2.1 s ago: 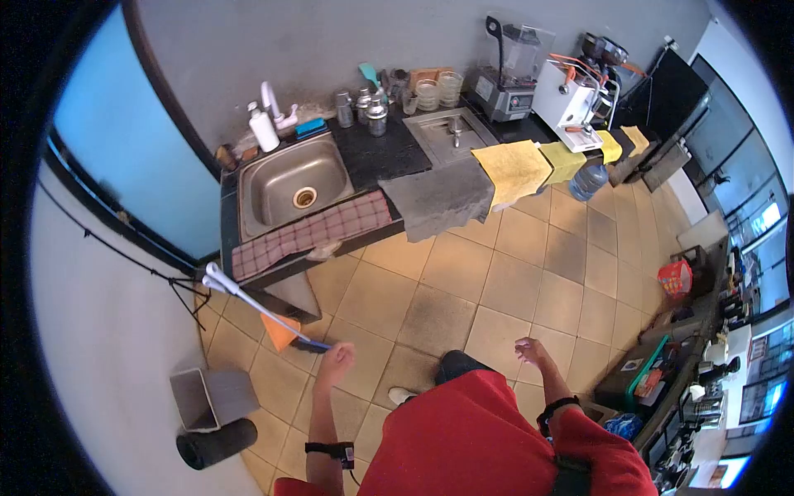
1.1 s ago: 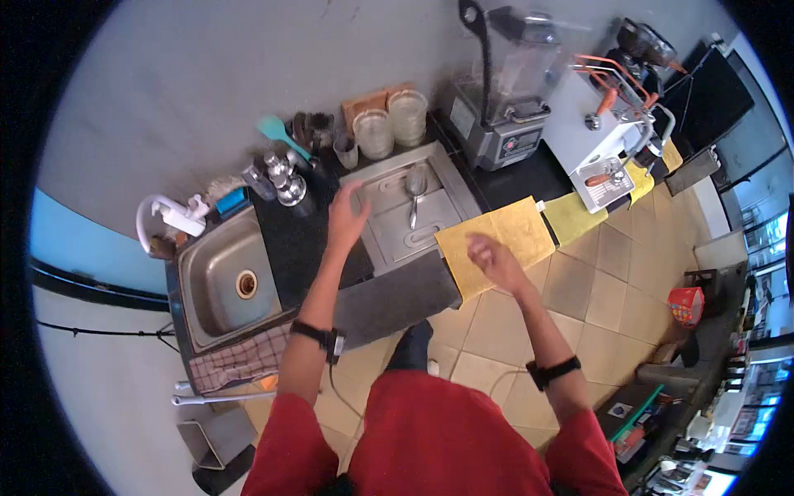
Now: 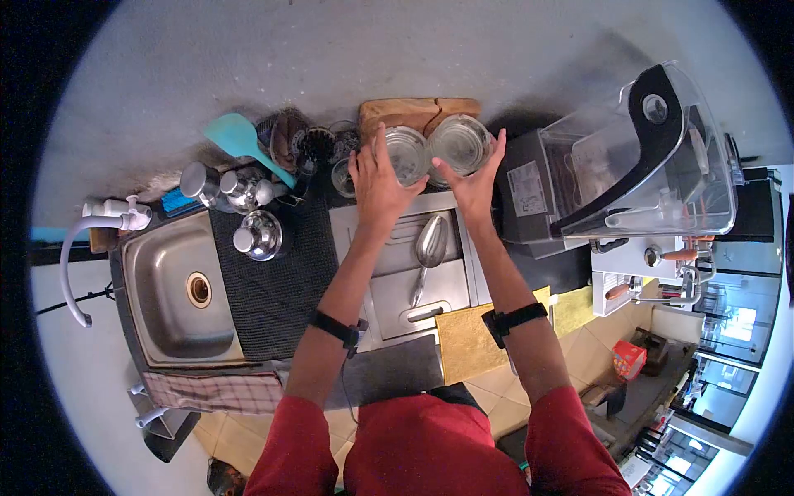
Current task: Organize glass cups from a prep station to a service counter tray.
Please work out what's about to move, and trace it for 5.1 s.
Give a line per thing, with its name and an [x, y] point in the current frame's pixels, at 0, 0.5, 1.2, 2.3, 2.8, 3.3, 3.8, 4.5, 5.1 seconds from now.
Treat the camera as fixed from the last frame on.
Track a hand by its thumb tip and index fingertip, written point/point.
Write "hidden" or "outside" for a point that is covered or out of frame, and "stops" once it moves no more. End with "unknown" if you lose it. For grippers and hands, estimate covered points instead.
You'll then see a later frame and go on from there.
clear glass ashtray: [404, 154] [406, 157] [345, 305] [155, 351] [163, 324] [163, 336] [174, 339] [179, 333] [177, 327]
clear glass ashtray: [459, 144] [461, 143] [446, 249] [172, 335] [184, 317] [193, 317] [188, 332] [190, 331] [207, 325]
left hand: [425, 177]/[379, 120] [425, 182]/[376, 120] [375, 328]/[301, 275] [166, 363]/[136, 338] [160, 317]/[155, 308] [167, 340]/[153, 316] [182, 346]/[158, 310] [186, 345]/[167, 309] [175, 320]/[172, 310]
right hand: [432, 159]/[503, 130] [434, 157]/[492, 128] [418, 279]/[473, 221] [187, 350]/[152, 311] [178, 315]/[166, 303] [202, 323]/[171, 300] [198, 339]/[167, 316] [198, 342]/[172, 312] [217, 330]/[191, 314]

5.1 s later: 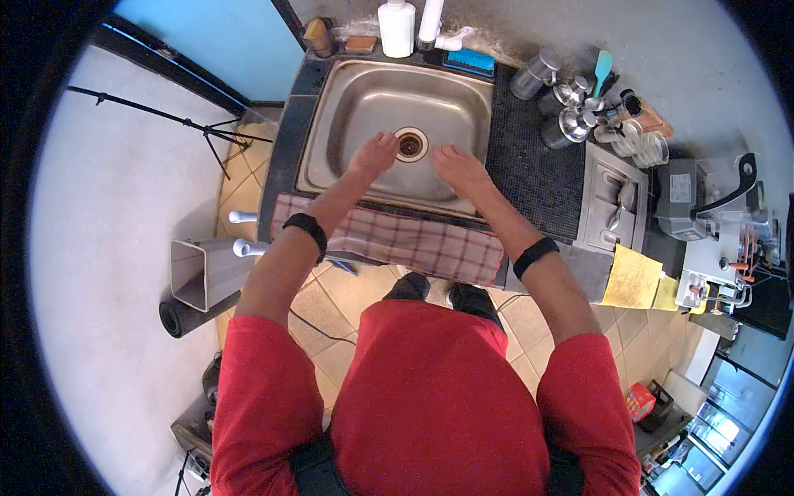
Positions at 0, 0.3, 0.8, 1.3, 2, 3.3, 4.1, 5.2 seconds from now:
clear glass ashtray: [380, 160] [382, 165] [381, 169] [376, 172] [367, 166] [362, 168] [370, 169] [372, 167]
left hand: [388, 151]/[390, 140] [390, 160]/[393, 151] [386, 168]/[394, 155] [382, 164]/[381, 153] [372, 164]/[375, 150] [347, 178]/[370, 154] [358, 179]/[378, 142] [374, 160]/[374, 152]
right hand: [455, 177]/[436, 149] [454, 187]/[429, 163] [436, 173]/[430, 162] [437, 174]/[435, 164] [447, 177]/[437, 162] [445, 175]/[441, 164] [449, 176]/[445, 164] [443, 166]/[437, 155]

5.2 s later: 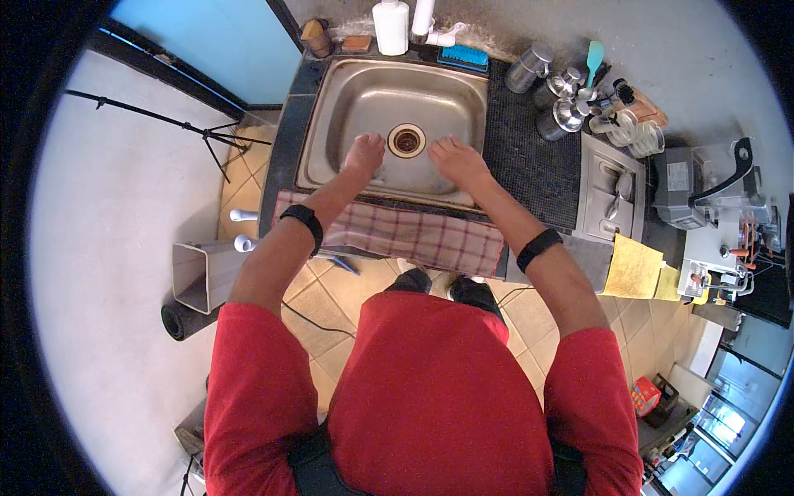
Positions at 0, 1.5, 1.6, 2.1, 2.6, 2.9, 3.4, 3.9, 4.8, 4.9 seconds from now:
clear glass ashtray: [371, 162] [369, 161] [369, 161] [368, 163] [368, 160] [365, 167] [428, 231] [433, 403] outside outside
clear glass ashtray: [447, 164] [449, 170] [449, 171] [446, 169] [453, 168] [484, 175] [521, 214] [492, 325] outside outside
left hand: [372, 155]/[373, 148] [373, 155]/[374, 150] [373, 154]/[373, 150] [370, 158]/[371, 153] [363, 168]/[371, 135] [382, 189]/[345, 139] [451, 255]/[400, 199] [462, 403]/[396, 400] outside outside
right hand: [441, 159]/[434, 148] [450, 168]/[437, 152] [449, 169]/[434, 150] [454, 173]/[433, 152] [459, 184]/[456, 137] [470, 196]/[502, 151] [513, 248]/[534, 181] [509, 352]/[487, 291] outside outside

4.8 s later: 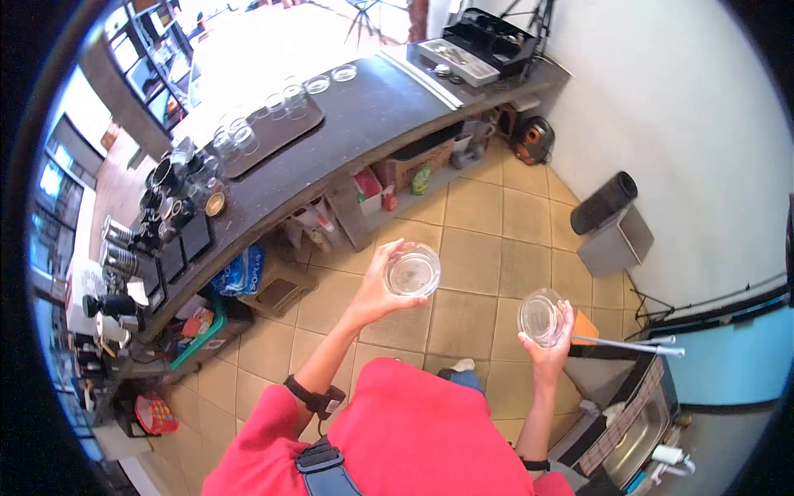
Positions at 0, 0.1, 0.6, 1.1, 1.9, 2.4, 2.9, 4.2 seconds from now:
clear glass ashtray: [412, 270] [390, 251] [368, 147] [360, 107] [346, 91] stops
clear glass ashtray: [543, 317] [527, 285] [454, 137] [397, 96] [371, 82] [369, 80] hidden [366, 81]
left hand: [419, 295]/[397, 236] [398, 276]/[372, 223] [384, 162]/[353, 133] [371, 114]/[345, 99] [357, 98]/[332, 85] stops
right hand: [518, 327]/[563, 292] [501, 299]/[543, 259] [440, 151]/[463, 118] [391, 106]/[404, 80] [366, 90]/[377, 69] [364, 90]/[373, 67] unknown

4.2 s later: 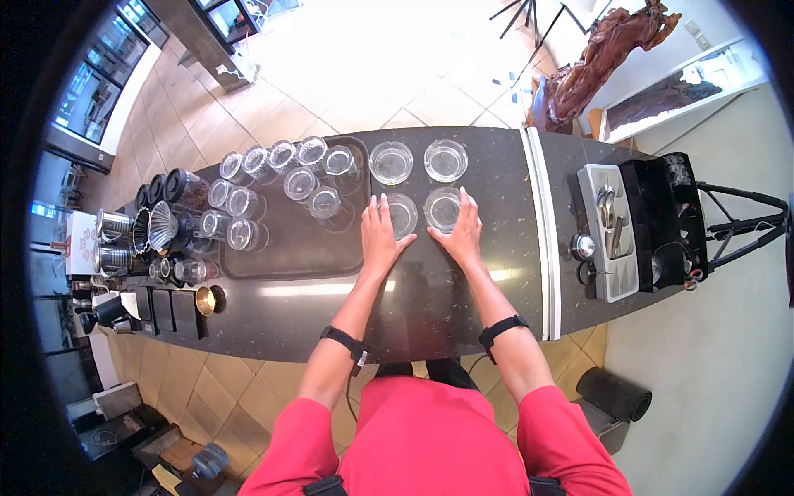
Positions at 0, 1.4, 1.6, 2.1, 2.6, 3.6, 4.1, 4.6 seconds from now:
left hand: [413, 232]/[381, 191] [400, 258]/[390, 228] [407, 277]/[405, 269] [489, 367]/[476, 368] outside outside outside outside
right hand: [430, 226]/[465, 185] [505, 306]/[529, 286] [517, 383]/[529, 372] [464, 460]/[470, 456] outside outside outside outside

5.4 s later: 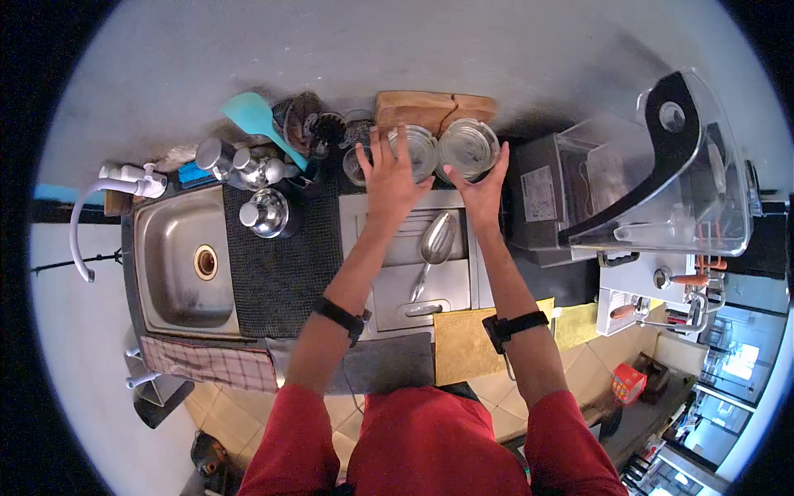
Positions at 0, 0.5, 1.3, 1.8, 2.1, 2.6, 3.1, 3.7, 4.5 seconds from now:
clear glass ashtray: [414, 151] [413, 150] [388, 232] [347, 265] [348, 277] [324, 368] [236, 400] [170, 325] [181, 302]
clear glass ashtray: [469, 148] [468, 147] [469, 149] [481, 162] [458, 217] [417, 326] [312, 376] [206, 326] [212, 316]
left hand: [428, 175]/[398, 123] [430, 175]/[409, 120] [406, 259]/[357, 192] [370, 286]/[318, 232] [372, 299]/[316, 244] [354, 382]/[288, 354] [261, 413]/[206, 393] [179, 340]/[153, 310] [180, 294]/[176, 283]
right hand: [443, 168]/[506, 141] [444, 161]/[494, 136] [451, 159]/[495, 135] [457, 175]/[506, 145] [439, 250]/[484, 191] [408, 358]/[442, 297] [309, 402]/[319, 347] [209, 346]/[196, 299] [217, 328]/[190, 300]

